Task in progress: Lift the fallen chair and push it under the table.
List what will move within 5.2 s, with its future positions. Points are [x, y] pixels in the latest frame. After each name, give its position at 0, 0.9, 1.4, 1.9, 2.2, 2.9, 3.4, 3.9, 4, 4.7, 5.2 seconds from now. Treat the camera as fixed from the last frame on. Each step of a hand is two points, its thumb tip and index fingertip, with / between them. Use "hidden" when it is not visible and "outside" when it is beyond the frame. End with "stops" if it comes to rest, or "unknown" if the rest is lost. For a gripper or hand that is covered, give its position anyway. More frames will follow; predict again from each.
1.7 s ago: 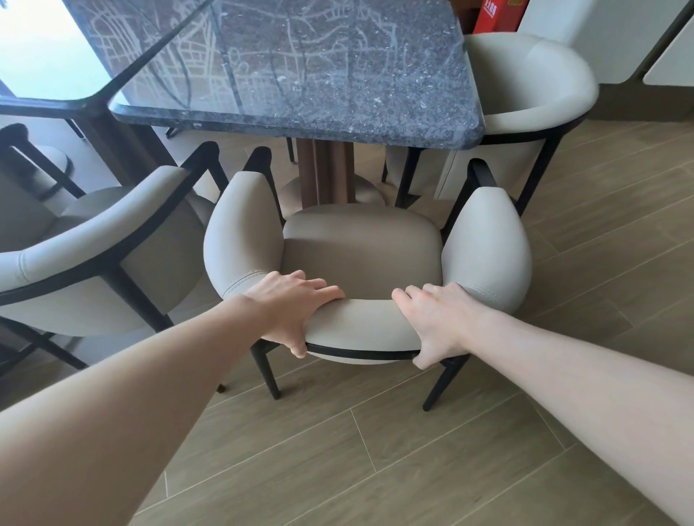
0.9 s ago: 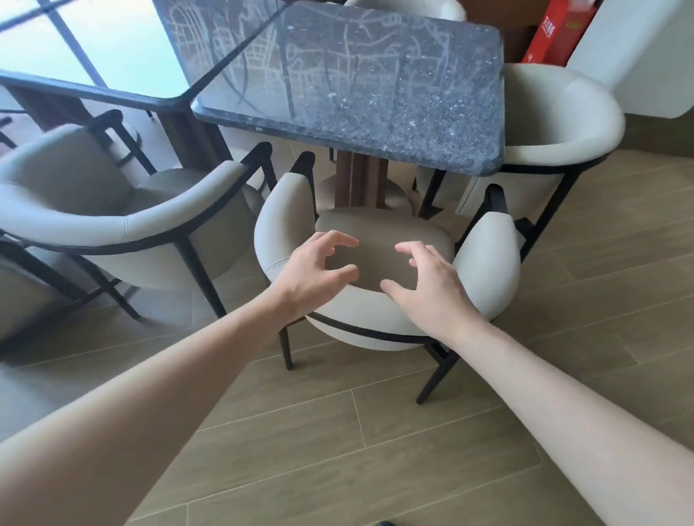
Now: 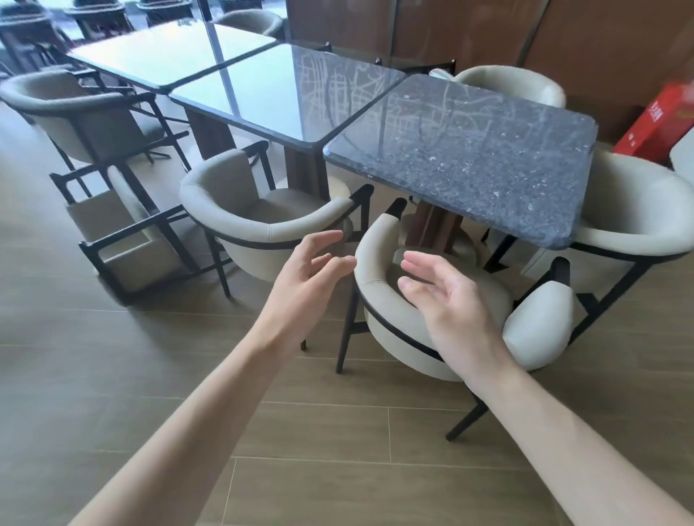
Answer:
beige armchair with black frame: [461, 304] [461, 304] [461, 304] [461, 304] [442, 307] [428, 300] [407, 275] [323, 202] stops
left hand: [349, 259]/[349, 230] [238, 192]/[253, 175] [282, 151]/[293, 141] [318, 187]/[330, 182] [317, 199]/[330, 195] [294, 207]/[308, 202] [278, 179]/[292, 174] [220, 127]/[234, 118] [195, 115]/[213, 108] outside outside
right hand: [400, 280]/[399, 254] [312, 209]/[317, 192] [314, 191]/[322, 181] [350, 271]/[377, 256] [370, 319]/[394, 289] [365, 321]/[380, 297] [330, 256]/[345, 255] [263, 139]/[261, 129] [244, 130]/[242, 119] [39, 98]/[36, 84] outside

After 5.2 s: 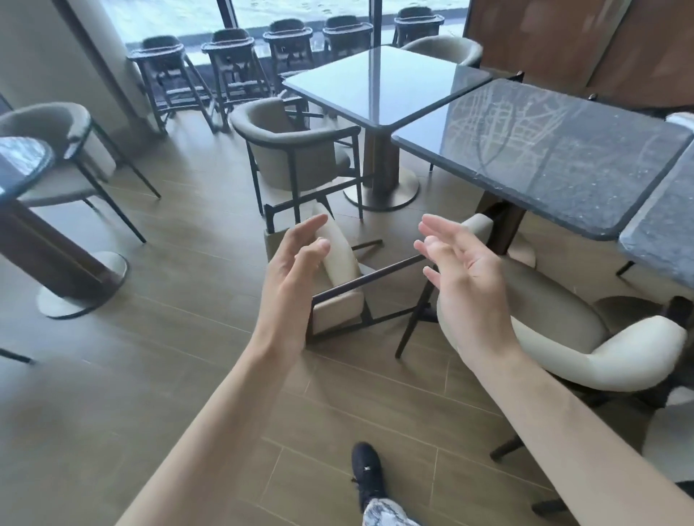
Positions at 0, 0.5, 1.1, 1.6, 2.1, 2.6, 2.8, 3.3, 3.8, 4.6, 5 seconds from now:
beige armchair with black frame: [331, 277] [331, 277] [331, 277] [331, 277] [331, 277] [331, 277] [331, 277] [331, 277] [331, 277] [335, 296] [337, 292]
left hand: [327, 247]/[335, 215] [256, 166]/[269, 150] [232, 136]/[249, 129] [160, 126]/[182, 120] [145, 98]/[167, 95] [194, 87]/[213, 88] [215, 101]/[235, 105] [251, 161]/[267, 169] [265, 253]/[269, 259] [284, 285]/[285, 291] [285, 282]/[288, 289]
right hand: [434, 240]/[419, 217] [331, 174]/[324, 164] [289, 154]/[286, 145] [214, 149]/[214, 139] [192, 122]/[196, 115] [231, 110]/[232, 102] [243, 124]/[247, 118] [270, 191]/[278, 190] [274, 280]/[275, 282] [302, 328]/[305, 335] [300, 321]/[304, 332]

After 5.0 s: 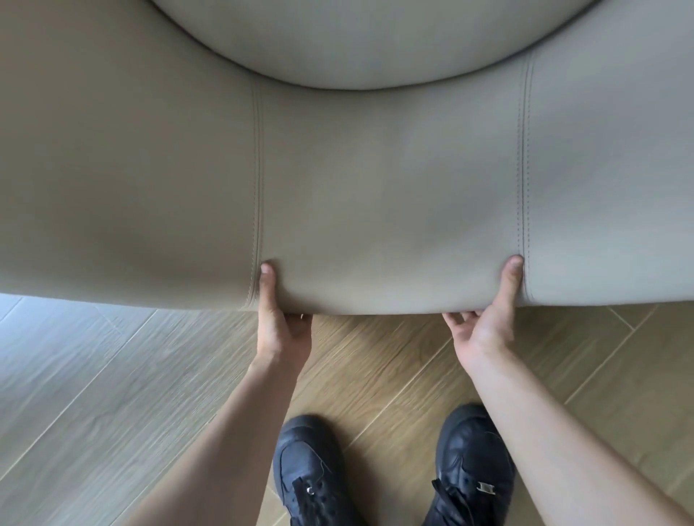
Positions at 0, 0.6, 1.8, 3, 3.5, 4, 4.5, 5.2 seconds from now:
beige armchair with black frame: [380, 103] outside hidden hidden hidden hidden hidden hidden
left hand: [273, 260]/[284, 259] [118, 328]/[189, 365] unknown
right hand: [512, 254]/[488, 259] outside unknown

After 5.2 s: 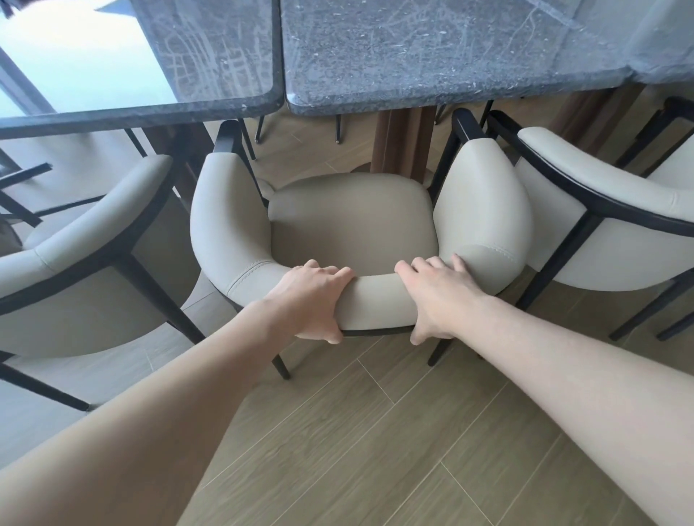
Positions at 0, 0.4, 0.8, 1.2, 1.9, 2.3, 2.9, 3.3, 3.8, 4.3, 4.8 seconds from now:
beige armchair with black frame: [613, 206] [613, 206] [613, 206] [613, 206] [613, 206] [613, 206] [613, 206] [613, 206] outside outside outside
beige armchair with black frame: [358, 244] [356, 234] [354, 229] [354, 228] [345, 216] [350, 201] [338, 202] [338, 202] [351, 199] [360, 201] [362, 208]
left hand: [340, 339]/[349, 286] [353, 309]/[346, 262] [353, 295]/[346, 250] [353, 288]/[348, 238] [353, 269]/[360, 209] [354, 244]/[364, 189] [445, 236]/[446, 166] [513, 224]/[513, 171] [474, 232]/[458, 173] [479, 239]/[461, 197] [489, 242]/[466, 197]
right hand: [415, 343]/[403, 276] [408, 311]/[401, 254] [397, 296]/[399, 234] [375, 285]/[394, 222] [393, 258]/[414, 202] [390, 236]/[411, 186] [490, 241]/[478, 181] [642, 234]/[640, 174] [658, 231]/[655, 185] [647, 218]/[648, 174] [647, 218]/[650, 177]

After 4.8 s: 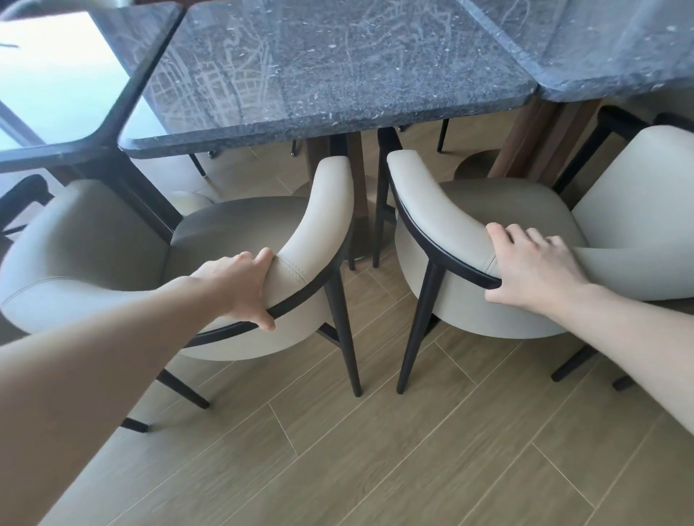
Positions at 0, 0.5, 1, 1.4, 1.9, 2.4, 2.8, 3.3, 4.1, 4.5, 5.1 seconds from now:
beige armchair with black frame: [531, 233] [506, 242] [506, 242] [506, 242] hidden hidden hidden hidden hidden hidden hidden
left hand: [273, 331]/[264, 270] [229, 284]/[200, 222] outside unknown
right hand: [493, 296]/[499, 242] [297, 262]/[306, 213] outside unknown

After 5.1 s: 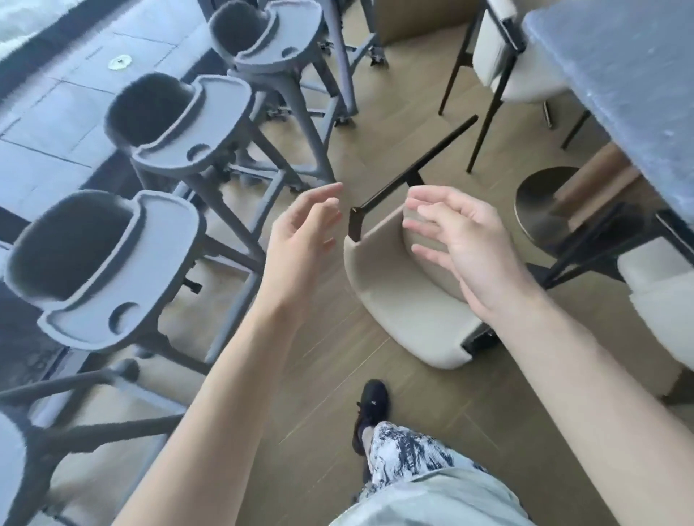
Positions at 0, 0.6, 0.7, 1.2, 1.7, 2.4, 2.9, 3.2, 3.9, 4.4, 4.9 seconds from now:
beige armchair with black frame: [418, 282] [418, 282] [418, 282] [418, 282] [418, 282] [417, 294] [423, 290] [423, 280] [452, 211] [459, 212] [463, 213]
left hand: [335, 199]/[352, 182] [397, 142]/[409, 147] [393, 156]/[407, 159] [375, 241]/[383, 247] [380, 297]/[381, 305] [381, 298]/[378, 303] [380, 305]/[376, 311] [372, 299]/[364, 310] [397, 285]/[407, 255] [385, 250]/[422, 243] [384, 248]/[420, 233]
right hand: [427, 199]/[410, 187] [470, 205]/[459, 192] [465, 220]/[459, 208] [427, 296]/[426, 293] [406, 328]/[404, 331] [408, 327]/[408, 332] [415, 335]/[413, 345] [415, 333]/[409, 345] [440, 271]/[428, 284] [437, 266]/[428, 291] [436, 306]/[456, 267]

